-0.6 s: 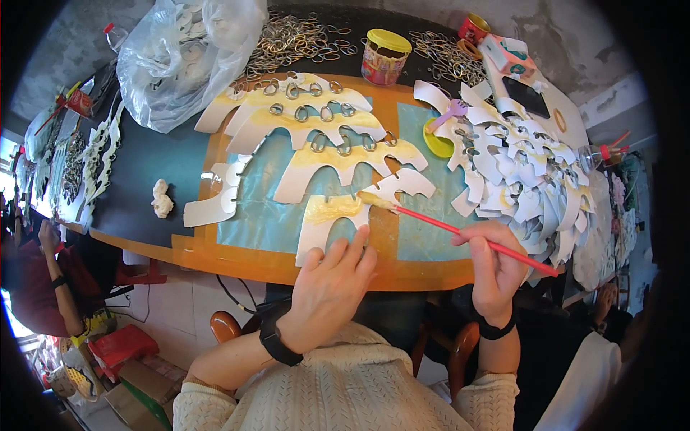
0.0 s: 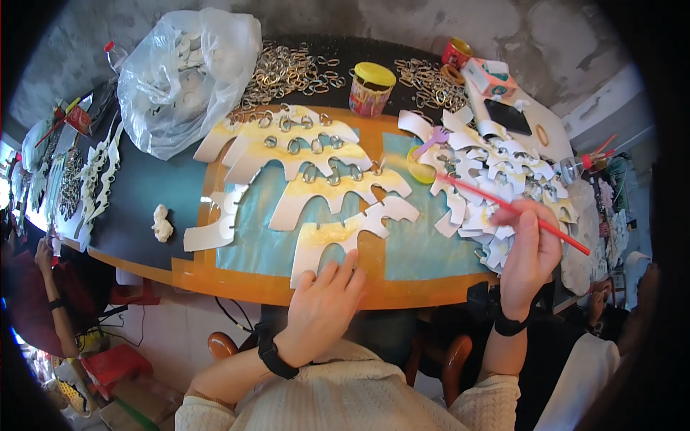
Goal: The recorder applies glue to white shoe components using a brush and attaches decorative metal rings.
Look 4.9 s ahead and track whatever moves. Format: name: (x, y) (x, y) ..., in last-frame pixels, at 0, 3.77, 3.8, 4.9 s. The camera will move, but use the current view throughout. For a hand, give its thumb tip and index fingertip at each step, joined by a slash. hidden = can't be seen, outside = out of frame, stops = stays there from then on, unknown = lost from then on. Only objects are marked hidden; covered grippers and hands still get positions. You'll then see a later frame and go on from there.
red-handled glue brush: (491, 197) (479, 101) (482, 99) (584, 37)
right hand: (522, 213)/(509, 203) (519, 137)/(508, 122) (523, 138)/(512, 123) (612, 108)/(603, 72)

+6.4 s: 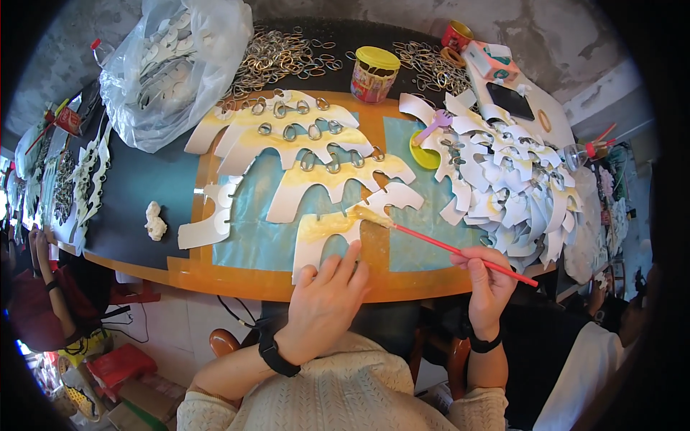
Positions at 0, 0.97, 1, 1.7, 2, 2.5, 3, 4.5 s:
red-handled glue brush: (445, 247) (464, 237) (463, 238) (467, 234) (468, 228) (471, 229) (470, 229) (467, 243)
white notched shoe component: (353, 219) (353, 219) (353, 219) (351, 218) (351, 218) (352, 218) (346, 220) (340, 228)
right hand: (472, 261)/(465, 251) (486, 251)/(479, 242) (485, 253)/(478, 244) (490, 244)/(484, 234) (492, 235)/(485, 225) (493, 234)/(486, 225) (493, 236)/(486, 227) (489, 250)/(482, 245)

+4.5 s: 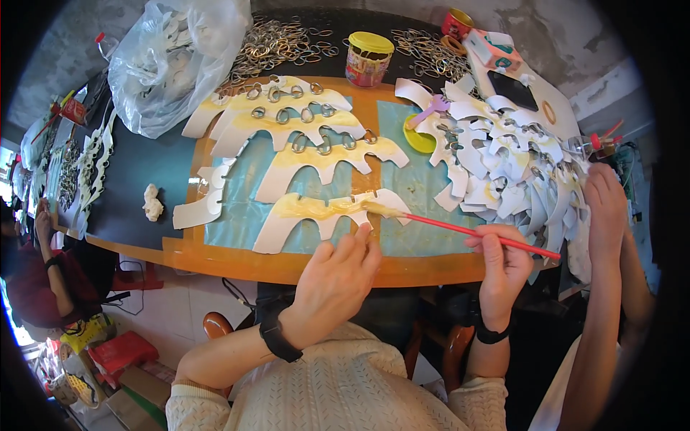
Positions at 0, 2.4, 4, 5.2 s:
red-handled glue brush: (461, 230) (455, 254) (457, 265) (441, 259)
right hand: (485, 238)/(478, 232) (471, 280)/(469, 272) (474, 291)/(471, 280) (455, 281)/(451, 268)

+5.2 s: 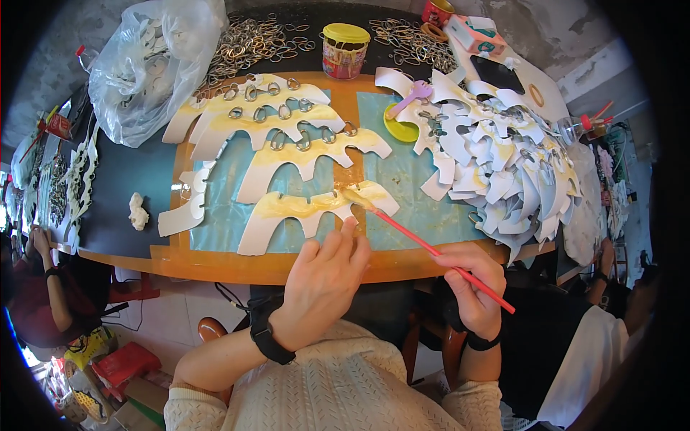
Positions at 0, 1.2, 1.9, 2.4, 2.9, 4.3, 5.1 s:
red-handled glue brush: (430, 250) (447, 245) (461, 254) (457, 259) (426, 261) (409, 256) (397, 268)
right hand: (446, 272)/(441, 259) (461, 275)/(460, 264) (476, 281)/(474, 270) (470, 282)/(469, 271) (441, 285)/(438, 272) (423, 281)/(420, 268) (412, 294)/(409, 281)

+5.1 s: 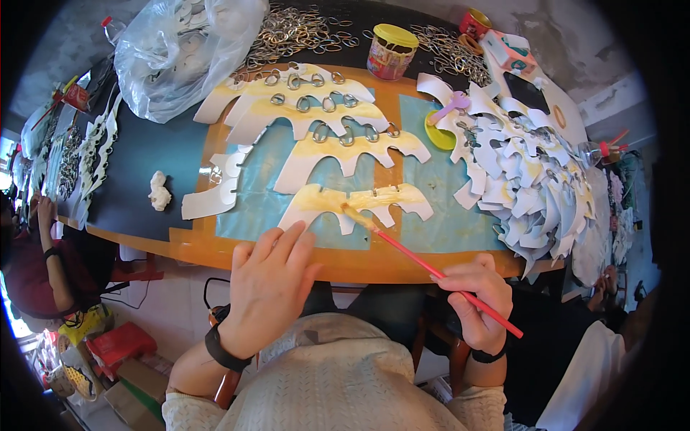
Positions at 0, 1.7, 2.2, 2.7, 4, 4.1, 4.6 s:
red-handled glue brush: (433, 270) (398, 273) (424, 267) (426, 265) (447, 247) (451, 247) (455, 239)
right hand: (445, 297)/(443, 283) (410, 301)/(410, 288) (435, 296)/(435, 283) (437, 293)/(437, 280) (484, 258)/(474, 249) (486, 258)/(476, 250) (490, 250)/(480, 244)

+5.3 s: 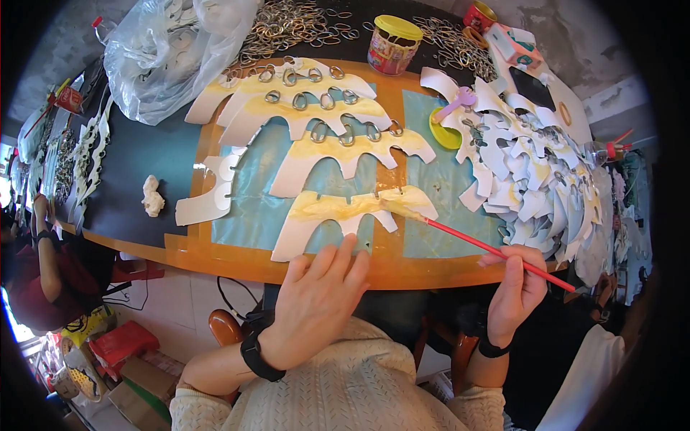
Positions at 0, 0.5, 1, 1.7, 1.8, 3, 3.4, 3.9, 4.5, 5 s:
red-handled glue brush: (480, 244) (487, 238) (497, 241) (501, 247) (500, 249) (483, 270) (475, 261) (464, 266) (496, 269) (491, 267)
right hand: (515, 258)/(505, 249) (517, 249)/(508, 242) (531, 256)/(522, 249) (525, 264)/(519, 253) (524, 267)/(518, 256) (497, 294)/(495, 287) (488, 284)/(485, 277) (477, 290)/(473, 283) (511, 293)/(508, 284) (508, 292)/(504, 282)

